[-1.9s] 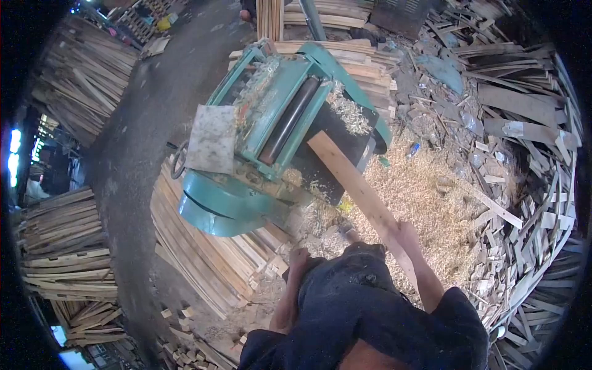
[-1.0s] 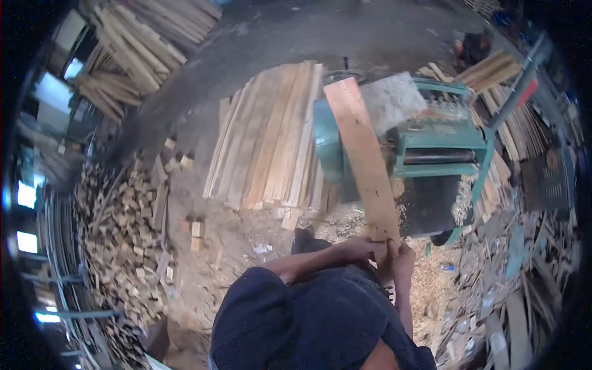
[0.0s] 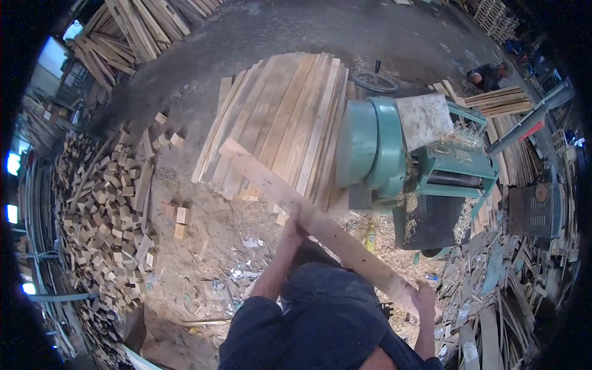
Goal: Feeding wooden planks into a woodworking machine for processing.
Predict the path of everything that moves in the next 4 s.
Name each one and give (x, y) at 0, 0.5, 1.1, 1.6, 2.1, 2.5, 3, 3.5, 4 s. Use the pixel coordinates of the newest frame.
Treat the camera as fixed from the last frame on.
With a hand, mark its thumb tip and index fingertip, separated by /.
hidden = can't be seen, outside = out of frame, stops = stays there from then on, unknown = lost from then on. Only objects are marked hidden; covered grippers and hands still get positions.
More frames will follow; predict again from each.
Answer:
long pale wooden plank with dark spots: (319, 224) (315, 221) (313, 224) (310, 238) (280, 231) (285, 216) (283, 219) (313, 163) (304, 119)
left hand: (295, 205)/(309, 205) (294, 202)/(305, 203) (293, 207)/(299, 207) (286, 224)/(292, 222) (247, 217)/(257, 215) (256, 201)/(263, 199) (262, 206)/(265, 206) (290, 166)/(294, 164) (294, 175)/(296, 171)
right hand: (408, 287)/(419, 282) (397, 310)/(404, 316) (394, 296)/(405, 301) (402, 292)/(415, 296) (356, 250)/(371, 243) (348, 233)/(364, 227) (371, 264)/(383, 266) (346, 234)/(348, 243) (305, 161)/(305, 173)

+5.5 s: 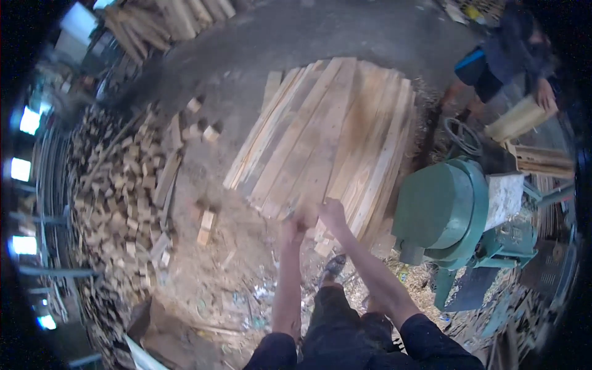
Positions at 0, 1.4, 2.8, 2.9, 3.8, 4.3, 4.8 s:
long pale wooden plank with dark spots: (325, 141) (349, 148) hidden hidden hidden hidden hidden
left hand: (301, 215)/(303, 210) (337, 283)/(338, 284) (394, 291)/(389, 290) (392, 290)/(387, 290) (392, 289)/(389, 291) (398, 289)/(394, 291) (394, 286)/(389, 289)
right hand: (320, 202)/(324, 204) (386, 305)/(386, 307) (404, 335)/(405, 324) (407, 335)/(405, 325) (423, 324)/(420, 328) (416, 322)/(411, 326) (413, 313)/(410, 317)

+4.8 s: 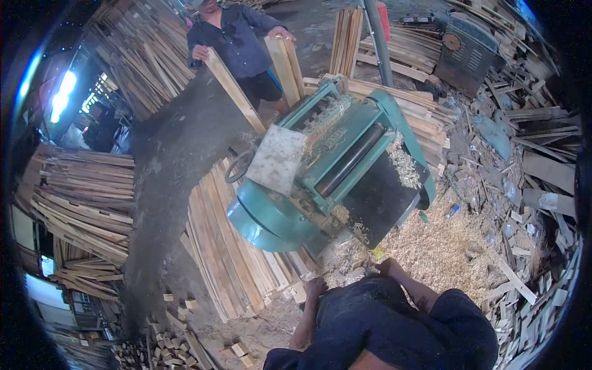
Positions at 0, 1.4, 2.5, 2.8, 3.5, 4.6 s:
left hand: (322, 277)/(325, 281) (332, 276)/(334, 279) (381, 283)/(395, 276) (384, 323)/(408, 314) (363, 331)/(381, 331) outside

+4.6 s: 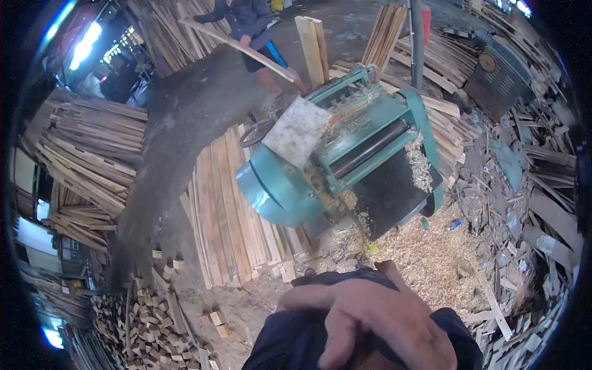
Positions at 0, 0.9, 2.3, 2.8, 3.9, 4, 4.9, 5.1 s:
left hand: (319, 367)/outside (319, 263)/(321, 270) stops

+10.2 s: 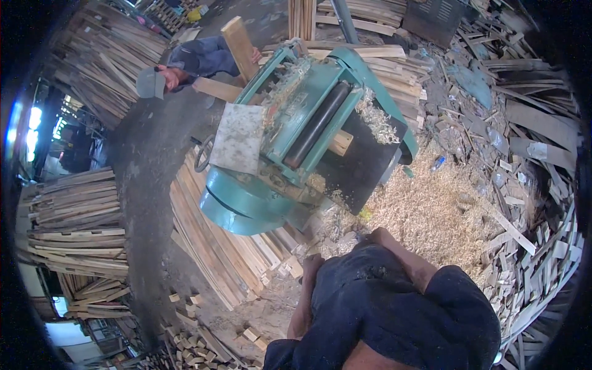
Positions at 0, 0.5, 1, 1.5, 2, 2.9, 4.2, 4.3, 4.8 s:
yellowish wooden plank: (340, 142) (340, 142) (340, 142) (340, 142) (348, 147) (342, 145) (354, 152) (357, 154) (365, 157)
left hand: (319, 255)/(321, 260) (320, 256)/(322, 261) (312, 262)/(316, 266) (304, 270)/(307, 274) (322, 273)/(324, 277) (338, 275)/(337, 283) (337, 285)/(337, 286) (337, 285)/(337, 288) (338, 280)/(339, 284)
right hand: (368, 239)/(371, 240) (369, 237)/(376, 237) (361, 257)/(367, 250) (357, 255)/(366, 258) (368, 172)/(375, 161) (367, 180)/(374, 150) (392, 193)/(397, 165) (394, 194)/(400, 167) (402, 200)/(408, 173)

